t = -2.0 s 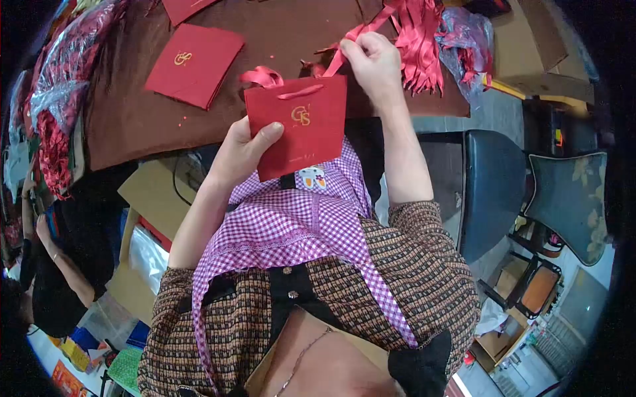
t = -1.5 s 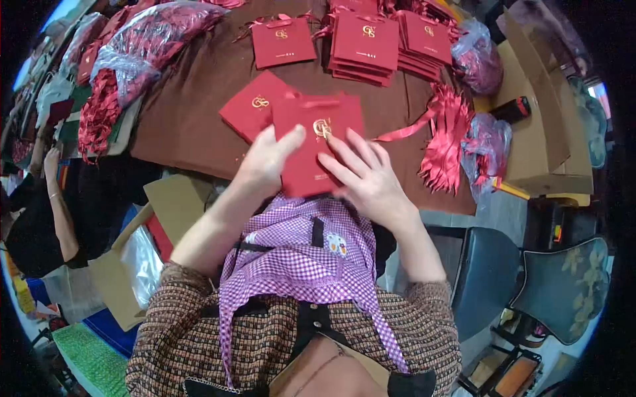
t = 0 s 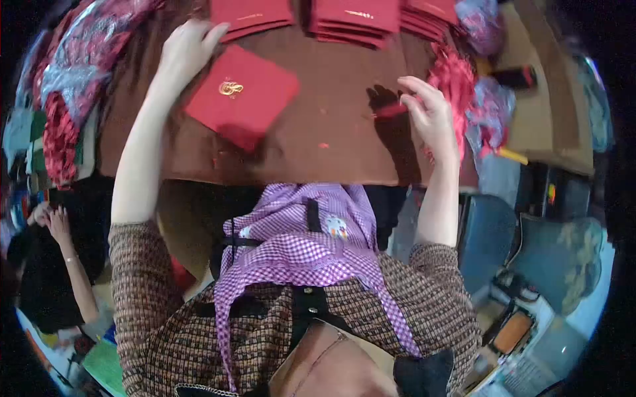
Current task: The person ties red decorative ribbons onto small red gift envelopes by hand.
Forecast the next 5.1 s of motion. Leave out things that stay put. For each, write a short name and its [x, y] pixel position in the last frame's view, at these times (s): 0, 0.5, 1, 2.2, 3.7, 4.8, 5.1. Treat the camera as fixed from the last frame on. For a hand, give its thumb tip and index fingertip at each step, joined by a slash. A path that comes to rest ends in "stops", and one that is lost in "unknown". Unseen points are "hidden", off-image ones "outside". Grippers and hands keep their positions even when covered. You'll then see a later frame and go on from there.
red gift envelope with gold logo: [243, 95] [257, 101] [346, 168] [337, 173] [339, 178] [341, 190] [339, 188]
red satin ribbon: [396, 108] [429, 103] [432, 128] [410, 140] [402, 139] [404, 146] [401, 148]
left hand: [222, 29]/[208, 31] [232, 65]/[216, 56] [323, 142]/[325, 134] [324, 154]/[327, 133] [320, 154]/[326, 137] [325, 171]/[338, 149] [325, 170]/[336, 150]
right hand: [405, 97]/[402, 80] [380, 120]/[382, 110] [403, 141]/[403, 131] [349, 155]/[354, 153] [341, 153]/[347, 155] [353, 166]/[360, 168] [351, 167]/[358, 169]

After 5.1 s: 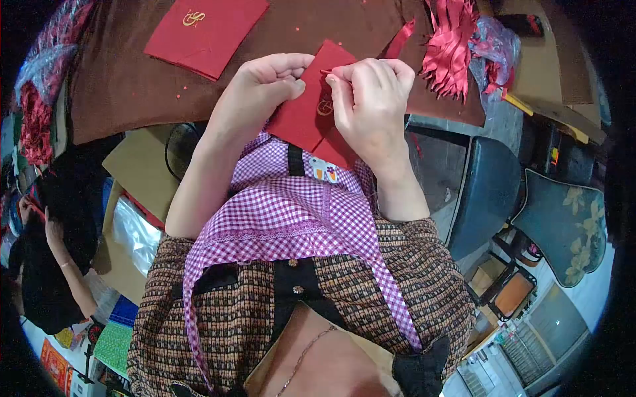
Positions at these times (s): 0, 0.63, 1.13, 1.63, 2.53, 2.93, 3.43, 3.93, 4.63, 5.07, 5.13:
red gift envelope with gold logo: [321, 106] [320, 101] [327, 106] [326, 112] [329, 108] [338, 95] [336, 71] [331, 67] [332, 67] [333, 61] [336, 59]
red satin ribbon: [395, 47] [390, 48] [349, 98] [352, 104] [309, 73] [345, 72] [337, 55] [338, 55] [333, 46] [329, 40] [328, 38]
left hand: [301, 84]/[314, 62] [311, 80]/[318, 61] [305, 89]/[320, 72] [310, 88]/[318, 86] [241, 53]/[249, 55] [262, 67]/[258, 58] [289, 74]/[278, 69] [285, 70]/[276, 66] [281, 77]/[284, 66] [290, 79]/[287, 65] [291, 79]/[287, 64]
right hand: [333, 77]/[341, 77] [327, 71]/[337, 72] [351, 63]/[354, 55] [345, 71]/[342, 68] [351, 68]/[349, 67] [358, 50]/[354, 49] [419, 54]/[419, 45] [389, 112]/[387, 103] [373, 92]/[377, 87] [338, 85]/[340, 79] [323, 86]/[325, 80]

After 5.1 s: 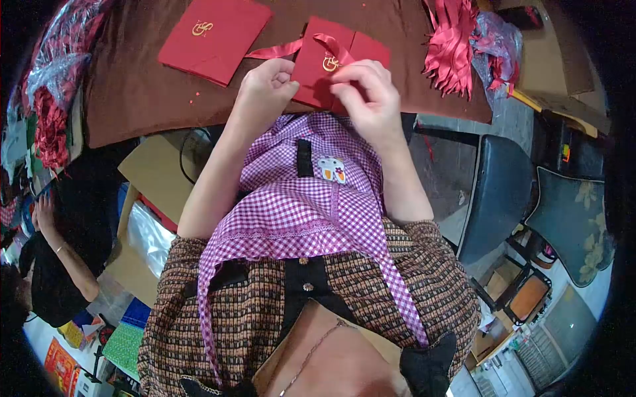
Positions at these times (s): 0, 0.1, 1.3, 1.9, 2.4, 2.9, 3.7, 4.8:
red gift envelope with gold logo: [336, 64] [338, 62] [339, 61] [340, 64] [341, 64] [344, 64] [345, 64] [346, 125]
red satin ribbon: [330, 44] [328, 42] [327, 41] [325, 43] [327, 46] [328, 45] [326, 47] [344, 128]
left hand: [296, 83]/[293, 70] [296, 82]/[293, 69] [302, 90]/[301, 75] [303, 89]/[305, 75] [305, 92]/[304, 80] [305, 91]/[305, 78] [304, 92]/[305, 80] [316, 106]/[316, 108]
right hand: [340, 86]/[342, 80] [326, 88]/[327, 82] [323, 88]/[331, 92] [320, 88]/[329, 91] [324, 89]/[333, 90] [322, 92]/[333, 94] [317, 89]/[323, 90] [346, 101]/[350, 99]

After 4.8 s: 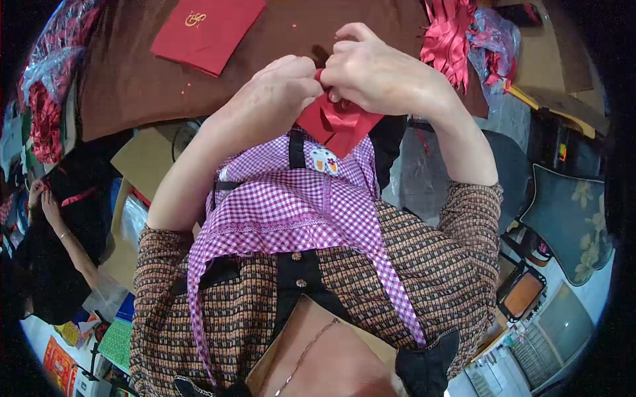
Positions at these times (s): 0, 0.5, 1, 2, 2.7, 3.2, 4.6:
red gift envelope with gold logo: [338, 114] [348, 113] [326, 101] [302, 79] [303, 74] [308, 68] [305, 77]
red satin ribbon: [336, 117] [308, 73] [312, 52] [289, 38] [236, 35] [247, 32] [252, 34]
red satin ribbon: hidden hidden hidden hidden hidden [432, 17] [371, 27]
left hand: [307, 96]/[308, 97] [236, 46]/[238, 40] [273, 81]/[285, 67] [254, 48]/[266, 38] [263, 44]/[266, 48] [275, 52]/[274, 42] [285, 56]/[281, 43]
right hand: [338, 91]/[342, 88] [354, 97]/[359, 91] [343, 83]/[345, 78] [329, 129]/[320, 73] [427, 39]/[425, 26] [410, 17]/outside [303, 47]/[304, 42]

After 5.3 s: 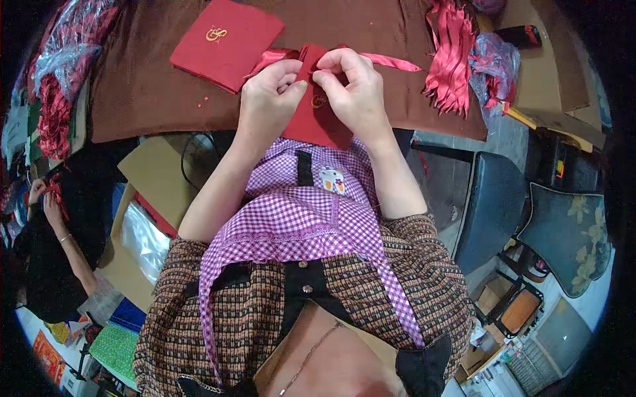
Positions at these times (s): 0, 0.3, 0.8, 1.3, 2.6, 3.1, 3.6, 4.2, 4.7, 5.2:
red gift envelope with gold logo: [320, 103] [323, 105] [325, 113] [326, 113] [329, 119] [342, 109] [346, 108] [347, 101] [352, 90] [353, 85]
red satin ribbon: [276, 56] [280, 60] [282, 63] [286, 65] [302, 70] [311, 61] [316, 55] [305, 53] stops
red satin ribbon: [376, 59] [370, 61] [368, 59] [348, 57] [321, 89] [357, 85] [362, 83] [357, 65] [351, 66] [351, 67]
left hand: [301, 83]/[298, 65] [303, 88]/[303, 70] [303, 84]/[309, 70] [305, 91]/[312, 78] [244, 76]/[248, 69] [302, 100]/[297, 95] [304, 94]/[297, 96] [299, 98]/[304, 88] [303, 97]/[303, 85] [307, 102]/[305, 87]
right hand: [318, 74]/[323, 65] [319, 76]/[323, 67] [322, 88]/[321, 60] [333, 86]/[337, 80] [348, 78]/[351, 79] [357, 61]/[358, 63] [403, 87]/[413, 97] [380, 90]/[370, 76] [332, 106]/[333, 100] [327, 103]/[334, 100]

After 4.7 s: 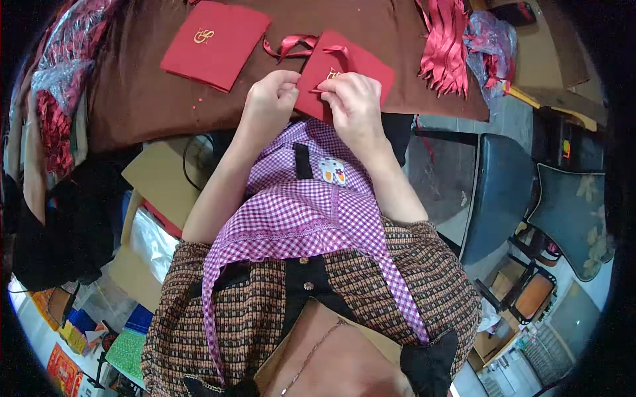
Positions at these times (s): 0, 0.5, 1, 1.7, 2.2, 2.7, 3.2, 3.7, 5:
red gift envelope with gold logo: [344, 77] [345, 73] [347, 75] [344, 66] [352, 70] [346, 115] [360, 124] [326, 114] outside
red satin ribbon: [293, 44] [293, 44] [291, 47] [286, 42] [293, 43] [309, 52] [337, 61] [326, 47] hidden
red satin ribbon: [340, 54] [340, 54] [336, 58] [333, 48] [339, 54] [333, 106] [303, 93] [318, 86] hidden
left hand: [295, 89]/[295, 77] [299, 94]/[296, 79] [301, 94]/[301, 81] [302, 90]/[299, 77] [301, 88]/[307, 78] [305, 99]/[308, 97] [235, 73]/[233, 66] [293, 93]/[304, 83] [214, 118]/[212, 105]
right hand: [325, 95]/[324, 89] [319, 93]/[326, 89] [316, 96]/[323, 94] [323, 92]/[326, 84] [324, 92]/[326, 90] [333, 88]/[325, 82] [350, 94]/[352, 93] [335, 68]/[327, 63] unknown

